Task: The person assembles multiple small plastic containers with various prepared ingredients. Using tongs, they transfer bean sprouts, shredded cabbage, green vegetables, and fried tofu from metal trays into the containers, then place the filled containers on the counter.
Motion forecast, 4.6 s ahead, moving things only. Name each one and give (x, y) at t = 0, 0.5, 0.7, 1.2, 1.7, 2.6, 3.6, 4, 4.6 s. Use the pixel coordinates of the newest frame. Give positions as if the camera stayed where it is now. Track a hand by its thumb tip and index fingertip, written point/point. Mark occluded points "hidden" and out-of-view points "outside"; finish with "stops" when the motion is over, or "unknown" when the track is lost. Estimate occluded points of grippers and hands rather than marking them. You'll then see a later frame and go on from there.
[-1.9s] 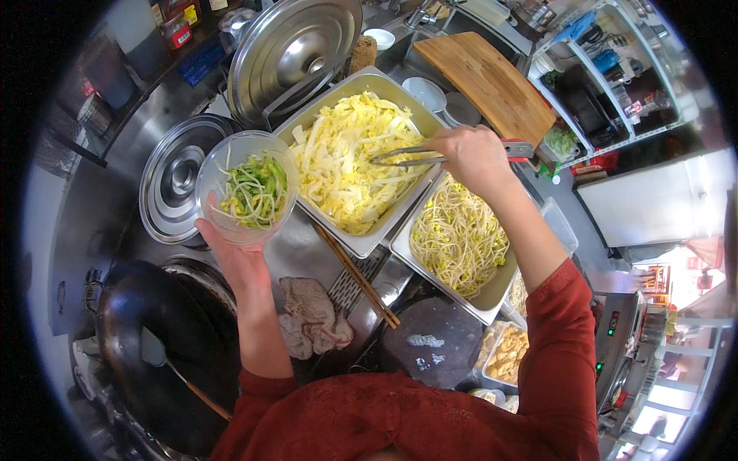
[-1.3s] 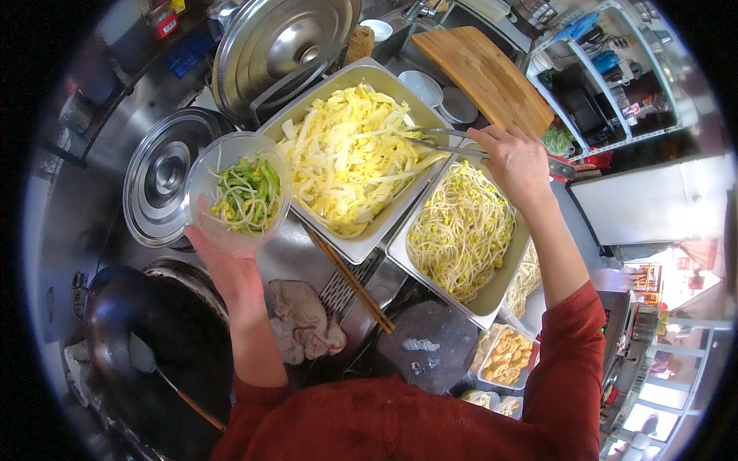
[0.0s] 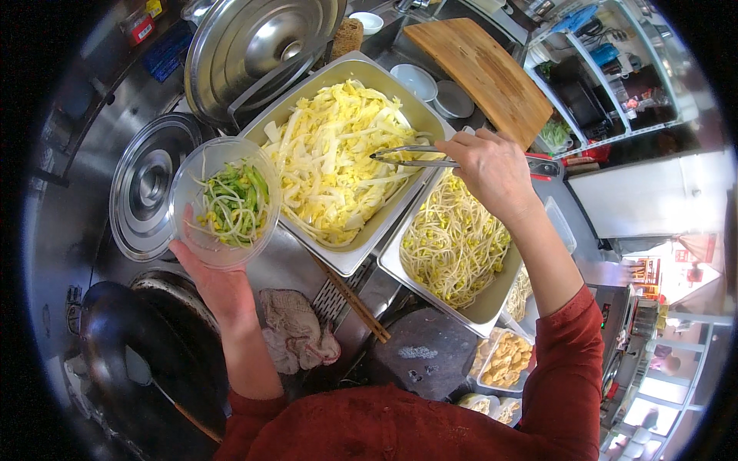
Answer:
clear round plastic container: (226, 202) (225, 200) (224, 200) (222, 201) (218, 203) (220, 205) (201, 208) (208, 204) (236, 179)
metal tongs with red grips: (461, 159) (506, 102) (509, 105) (488, 107) (520, 102) (468, 109) (465, 153) (424, 141) (489, 115)
bunch of shredded cabbage: hidden hidden hidden hidden hidden hidden hidden (327, 160) (351, 79)
right hand: (459, 161)/(445, 149) (505, 120)/(513, 90) (502, 120)/(514, 93) (486, 122)/(494, 116) (524, 107)/(507, 105) (473, 131)/(458, 113) (466, 189)/(470, 155) (422, 166)/(426, 124) (507, 156)/(519, 117)

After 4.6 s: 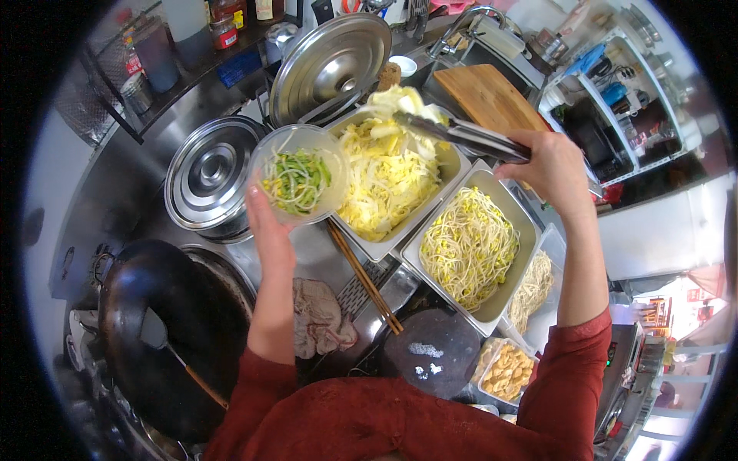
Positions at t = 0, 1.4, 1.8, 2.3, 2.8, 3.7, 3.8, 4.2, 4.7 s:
clear round plastic container: (297, 174) (329, 160) (338, 172) (353, 176) (321, 162) (251, 181) (257, 182) (262, 180) (275, 181)
metal tongs with red grips: (490, 144) (497, 157) (450, 183) (451, 191) (488, 158) (441, 168) (446, 180) (407, 183) (465, 178)
bunch of shredded cabbage: (395, 112) (325, 161) (325, 174) (344, 176) (315, 163) (252, 185) (258, 186) (262, 184) (275, 186)
left hand: (248, 187)/(262, 169) (285, 161)/(296, 150) (288, 168)/(304, 162) (308, 168)/(326, 162) (273, 155)/(298, 152) (206, 200)/(230, 180) (210, 199)/(234, 178) (212, 196)/(236, 176) (229, 195)/(244, 177)
right hand: (502, 174)/(512, 145) (504, 185)/(505, 148) (452, 202)/(445, 159) (448, 213)/(448, 183) (487, 178)/(489, 139) (438, 190)/(439, 171) (441, 201)/(439, 178) (406, 191)/(404, 177) (468, 199)/(472, 171)

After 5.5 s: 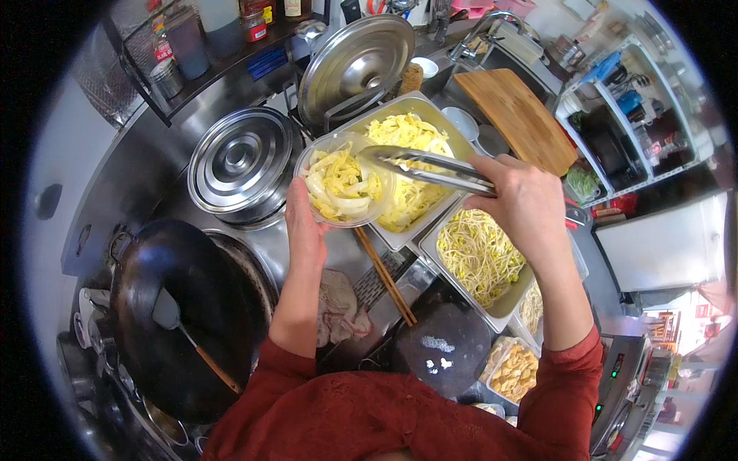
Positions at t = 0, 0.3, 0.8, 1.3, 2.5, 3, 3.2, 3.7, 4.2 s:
clear round plastic container: (344, 180) (305, 175) (305, 179) (312, 182) (305, 180) (305, 183) (304, 182) (307, 179) (422, 228)
metal tongs with red grips: (467, 177) (474, 187) (486, 188) (529, 171) (465, 174) (464, 173) (468, 170) (471, 152) (531, 245)
bunch of shredded cabbage: (343, 188) (303, 183) (302, 186) (310, 189) (304, 188) (304, 190) (302, 188) (306, 185) (419, 234)
long cabbage leaf strip: hidden hidden hidden (396, 166) (393, 187) (393, 187) (393, 187) (393, 187) hidden
left hand: (290, 179)/(311, 167) (255, 181)/(276, 170) (251, 187)/(270, 172) (264, 189)/(275, 178) (256, 190)/(270, 173) (256, 191)/(269, 175) (256, 190)/(269, 175) (259, 187)/(272, 171) (375, 205)/(393, 194)
right hand: (472, 207)/(473, 163) (474, 209)/(475, 184) (488, 209)/(493, 181) (526, 208)/(541, 167) (454, 195)/(473, 171) (452, 191)/(467, 169) (458, 187)/(472, 168) (466, 177)/(479, 149) (525, 263)/(538, 227)

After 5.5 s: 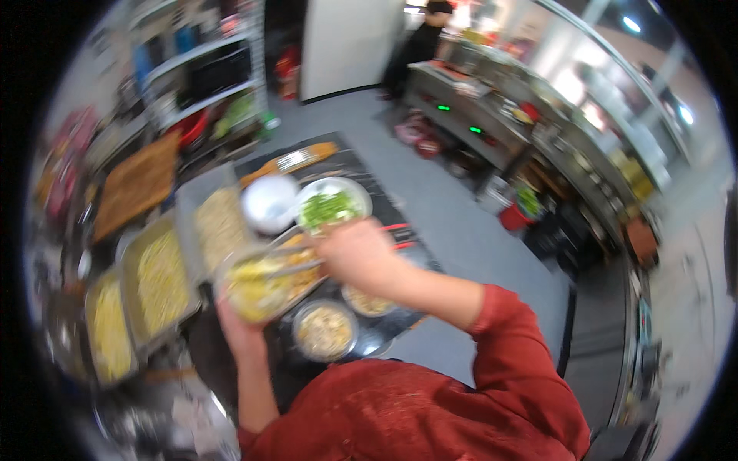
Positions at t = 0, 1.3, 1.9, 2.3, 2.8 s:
clear round plastic container: (258, 284) (209, 350) (220, 333) (246, 301) (227, 307)
metal tongs with red grips: (321, 254) (260, 208) (329, 266) (324, 254) (339, 261)
bunch of shredded cabbage: (258, 288) (211, 352) (223, 336) (247, 306) (229, 313)
fried tofu pieces: hidden hidden (283, 289) (251, 276) (237, 306)
left hand: (222, 288)/(240, 270) (179, 366)/(187, 347) (191, 349)/(198, 331) (214, 314)/(219, 302) (195, 320)/(206, 304)
right hand: (329, 263)/(315, 238) (263, 233)/(258, 201) (331, 283)/(314, 262) (340, 277)/(325, 241) (349, 274)/(334, 249)

